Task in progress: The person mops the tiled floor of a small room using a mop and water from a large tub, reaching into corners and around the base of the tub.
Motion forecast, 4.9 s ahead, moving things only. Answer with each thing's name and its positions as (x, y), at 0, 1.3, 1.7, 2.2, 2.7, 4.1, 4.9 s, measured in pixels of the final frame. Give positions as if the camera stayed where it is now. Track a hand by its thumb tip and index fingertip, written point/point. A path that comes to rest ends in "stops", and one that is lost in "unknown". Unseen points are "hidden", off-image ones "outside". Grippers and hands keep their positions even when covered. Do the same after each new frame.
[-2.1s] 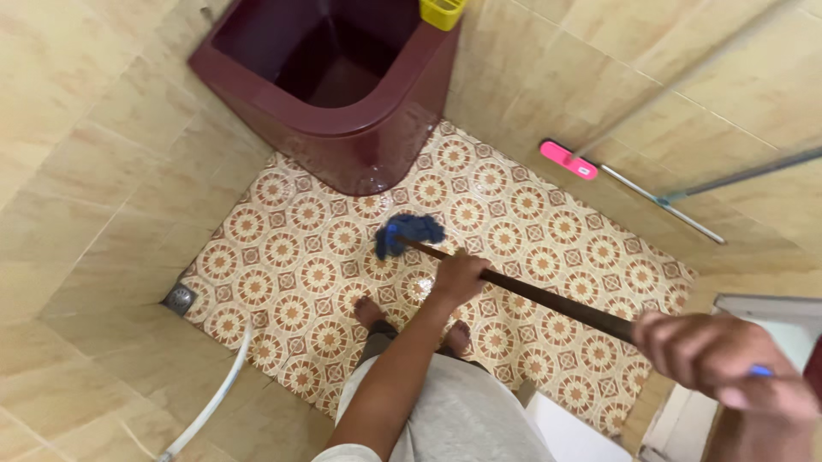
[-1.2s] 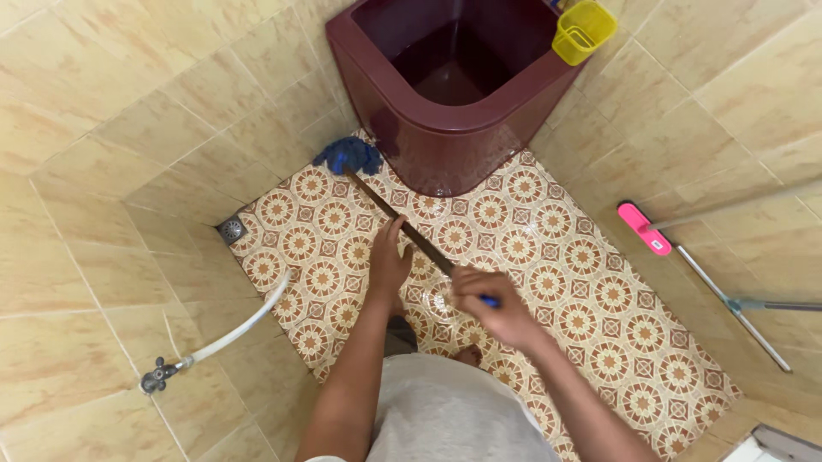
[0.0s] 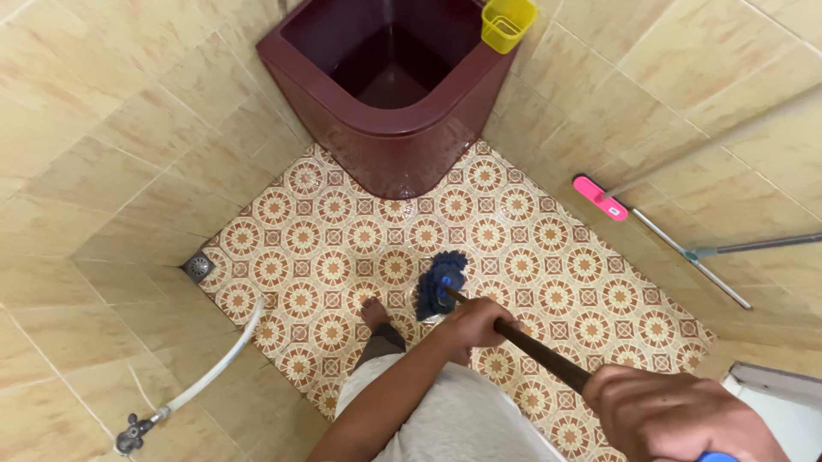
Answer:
blue mop with dark handle: (506, 330) (357, 230) (469, 298) (551, 369) (461, 307) (270, 186) (303, 219)
left hand: (521, 328)/(497, 340) (368, 244)/(357, 222) (479, 282)/(469, 291) (558, 363)/(539, 369) (479, 296)/(460, 309) (310, 200)/(305, 197) (331, 225)/(335, 229)
right hand: outside (422, 297)/(444, 311) (614, 387)/(647, 418) outside (563, 454)/(595, 448) (335, 85)/(349, 135) (354, 94)/(382, 123)

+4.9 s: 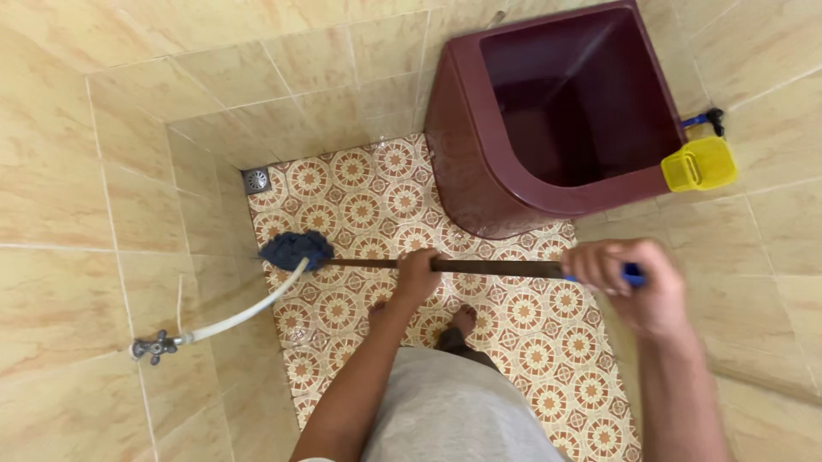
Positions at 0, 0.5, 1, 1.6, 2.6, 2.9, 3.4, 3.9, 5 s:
blue mop with dark handle: (444, 266) (587, 295) (547, 295) (374, 254) (571, 300) (567, 312) (458, 257) (380, 233) (558, 328)
left hand: (441, 261)/(442, 266) (587, 292)/(575, 301) (557, 291)/(548, 294) (382, 261)/(376, 256) (587, 303)/(555, 316) (580, 316)/(546, 324) (457, 265)/(461, 258) (383, 244)/(377, 228) (558, 335)/(551, 339)
right hand: (620, 243)/(626, 284) (805, 408)/outside (797, 442)/(806, 410) (496, 262)/(494, 274) (667, 421)/(696, 424) outside/(730, 451) (666, 299)/(655, 320) (497, 245)/(497, 274) outside

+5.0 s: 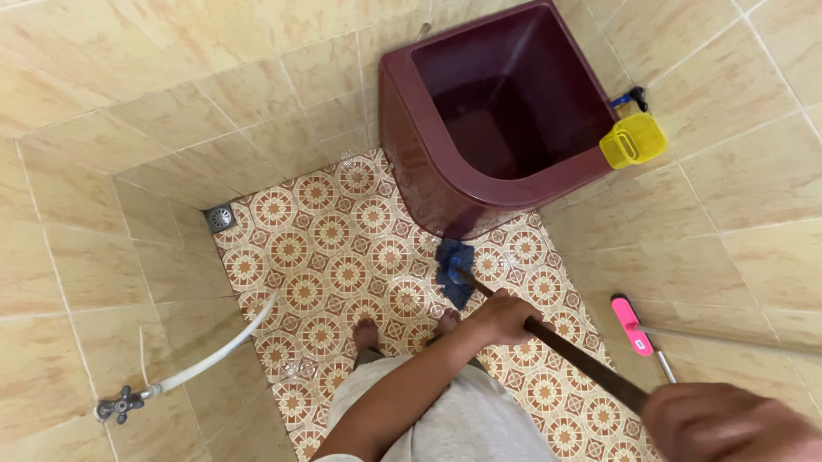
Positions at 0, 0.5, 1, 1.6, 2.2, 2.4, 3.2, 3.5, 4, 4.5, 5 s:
blue mop with dark handle: (537, 329) (423, 287) (320, 286) (466, 345) (562, 457) (545, 432) (386, 278) (410, 289) (544, 419) outside (535, 409)
left hand: (541, 334)/(535, 339) (427, 293)/(430, 282) (327, 286)/(321, 274) (462, 340)/(472, 333) (568, 449)/(539, 448) (544, 420)/(519, 423) (391, 295)/(391, 263) (411, 296)/(408, 267) (523, 391)/(533, 391) outside (529, 393)/(505, 405)
right hand: outside (619, 335)/(619, 350) (399, 314)/(409, 339) (702, 449)/outside outside outside (430, 366)/(431, 382) (487, 380)/(491, 410) outside outside outside

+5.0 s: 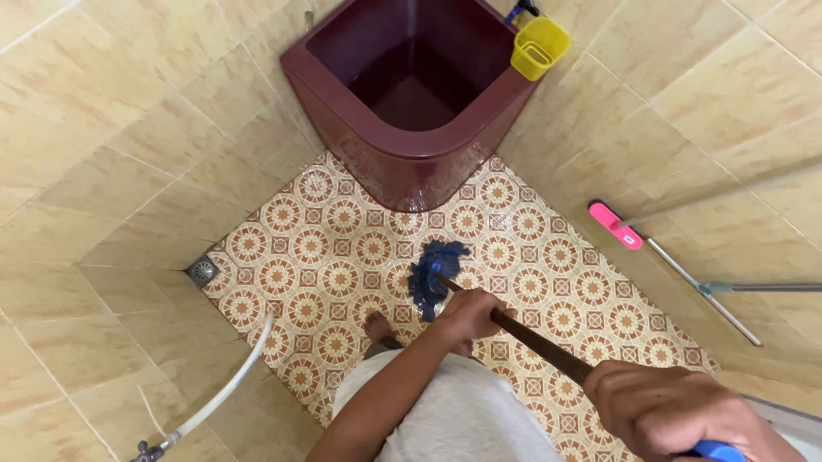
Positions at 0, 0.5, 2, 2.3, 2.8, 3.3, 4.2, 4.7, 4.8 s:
blue mop with dark handle: (502, 320) (413, 262) (345, 305) (336, 306) (308, 249) (292, 240) (316, 303) (275, 288) (262, 282)
left hand: (514, 314)/(496, 334) (428, 271)/(430, 265) (363, 289)/(359, 295) (351, 292)/(352, 283) (346, 244)/(343, 228) (327, 218)/(322, 235) (344, 298)/(340, 293) (310, 278)/(310, 268) (302, 266)/(297, 256)
right hand: outside/(683, 456) (501, 360)/(528, 353) (388, 184)/(388, 222) (363, 202)/(381, 225) (352, 207)/(364, 227) (318, 279)/(338, 292) (329, 187)/(340, 207) (278, 202)/(303, 216) (259, 213)/(283, 228)

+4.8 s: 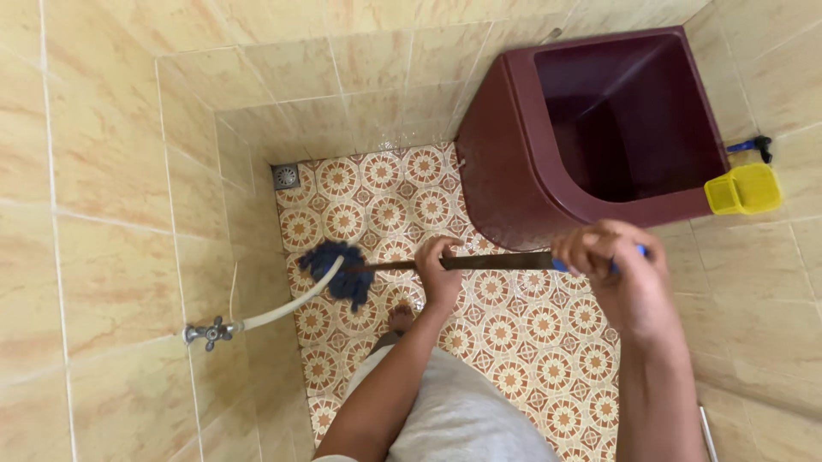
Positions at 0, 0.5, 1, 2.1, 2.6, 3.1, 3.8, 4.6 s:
blue mop with dark handle: (457, 263) (412, 216) (447, 255) (356, 249) (338, 238) (409, 268) (410, 317) (390, 240)
left hand: (455, 256)/(461, 246) (427, 205)/(418, 215) (464, 239)/(448, 264) (374, 237)/(372, 222) (353, 216)/(356, 224) (427, 245)/(419, 270) (418, 306)/(420, 291) (400, 225)/(393, 218)
right hand: (596, 239)/(610, 267) (478, 273)/(488, 292) (638, 199)/(615, 248) (455, 217)/(469, 250) (397, 295)/(423, 314) (582, 225)/(576, 278) (524, 229)/(533, 268) (430, 316)/(458, 337)

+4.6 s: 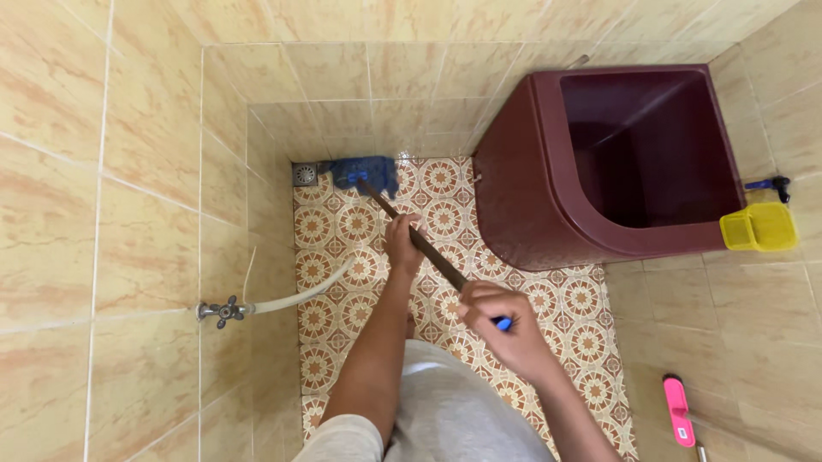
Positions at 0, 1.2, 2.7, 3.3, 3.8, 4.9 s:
blue mop with dark handle: (417, 239) (586, 412) (583, 336) outside (664, 454) (565, 310)
left hand: (424, 228)/(418, 221) (575, 410)/(566, 414) (564, 326)/(547, 326) outside (619, 435)/(601, 437) (539, 316)/(540, 286)
right hand: (457, 310)/(483, 334) outside outside outside outside outside

